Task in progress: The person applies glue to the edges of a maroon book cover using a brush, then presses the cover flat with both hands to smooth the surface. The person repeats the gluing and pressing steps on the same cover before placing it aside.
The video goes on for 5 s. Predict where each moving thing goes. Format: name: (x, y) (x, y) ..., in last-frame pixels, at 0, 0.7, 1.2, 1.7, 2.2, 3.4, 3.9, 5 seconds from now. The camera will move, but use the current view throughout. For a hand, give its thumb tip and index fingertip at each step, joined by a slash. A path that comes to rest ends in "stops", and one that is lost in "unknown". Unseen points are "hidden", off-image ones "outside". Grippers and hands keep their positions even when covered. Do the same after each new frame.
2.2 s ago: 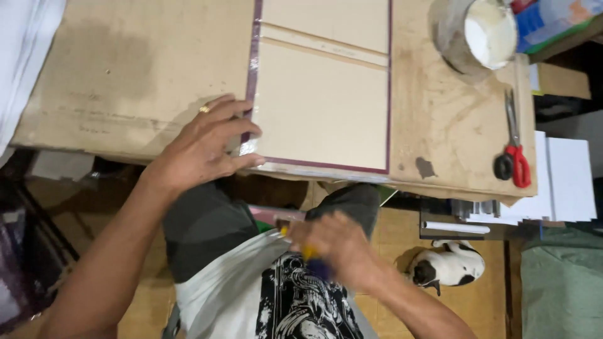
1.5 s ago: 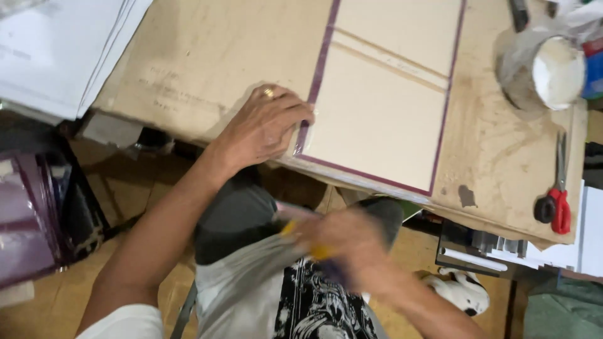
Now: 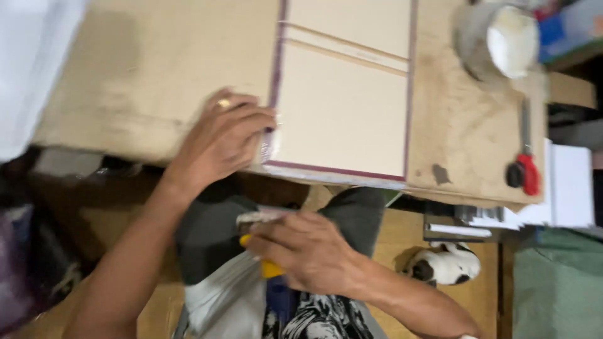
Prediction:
glue brush with yellow and blue handle: (269, 259) (415, 223) (419, 229) (568, 150) (518, 88) (518, 102) stops
left hand: (257, 135)/(275, 129) (263, 139)/(264, 126) (243, 114)/(247, 115) (198, 101)/(212, 92) (311, 189)/(318, 174) (345, 170)/(360, 163) (353, 176)/(362, 167) (243, 141)/(246, 140)
right hand: (284, 253)/(266, 250) (404, 237)/(395, 243) (406, 230)/(408, 220) (585, 146)/(576, 144) (503, 96)/(502, 91) (410, 158)/(408, 146) (413, 175)/(403, 173) (382, 179)/(391, 139)

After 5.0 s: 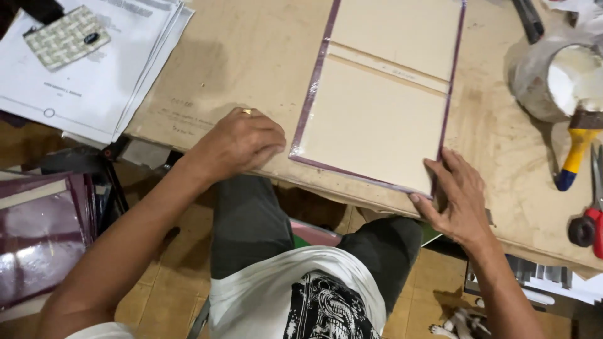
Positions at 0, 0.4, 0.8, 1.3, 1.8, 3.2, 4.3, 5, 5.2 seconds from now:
left hand: (280, 147)/(283, 146) (273, 153)/(290, 155) (280, 156)/(286, 158) (308, 162)/(324, 118) (364, 185)/(370, 112) (319, 152)/(330, 115) (305, 157)/(318, 104) (366, 181)/(371, 113) (367, 170)/(369, 122)
right hand: (413, 202)/(427, 163) (416, 200)/(426, 162) (416, 199)/(429, 161) (418, 197)/(427, 160) (431, 183)/(422, 160) (356, 165)/(360, 128) (295, 149)/(315, 113) (371, 181)/(382, 138) (369, 172)/(368, 139)

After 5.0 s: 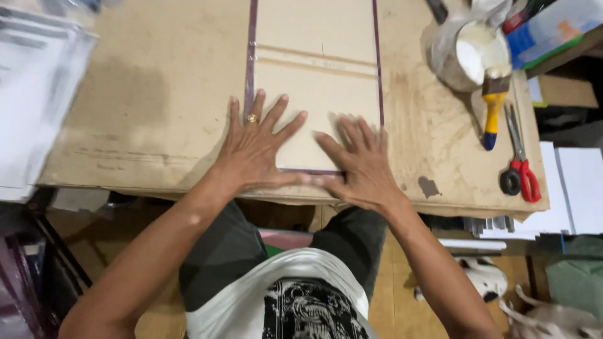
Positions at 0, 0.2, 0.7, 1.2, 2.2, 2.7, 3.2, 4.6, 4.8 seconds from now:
maroon book cover with cream lining: (316, 62) (316, 62) (316, 62) (312, 63) (283, 158) (250, 177) (301, 166) (328, 221) (322, 214)
left hand: (310, 184)/(303, 116) (310, 173)/(304, 125) (319, 168)/(305, 118) (277, 138)/(289, 111) (184, 210)/(176, 185) (127, 180)/(153, 108) (253, 223)/(248, 205) (272, 230)/(274, 195) (262, 217)/(269, 194)
right hand: (318, 182)/(319, 138) (313, 173)/(307, 141) (355, 179)/(354, 143) (378, 156)/(372, 138) (270, 292)/(257, 290) unknown

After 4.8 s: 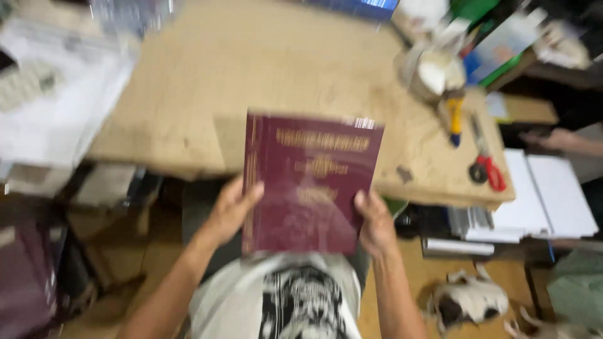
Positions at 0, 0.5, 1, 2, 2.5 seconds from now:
maroon book cover with cream lining: (309, 185) (285, 158) (151, 185) outside outside
left hand: (260, 189)/(266, 173) (238, 159)/(242, 147) (120, 187)/(129, 177) (117, 258)/(77, 261) (198, 231)/(194, 212)
right hand: (360, 197)/(357, 182) (345, 209)/(339, 200) (361, 210)/(352, 198) (361, 267)/(358, 260) (371, 241)/(366, 234)

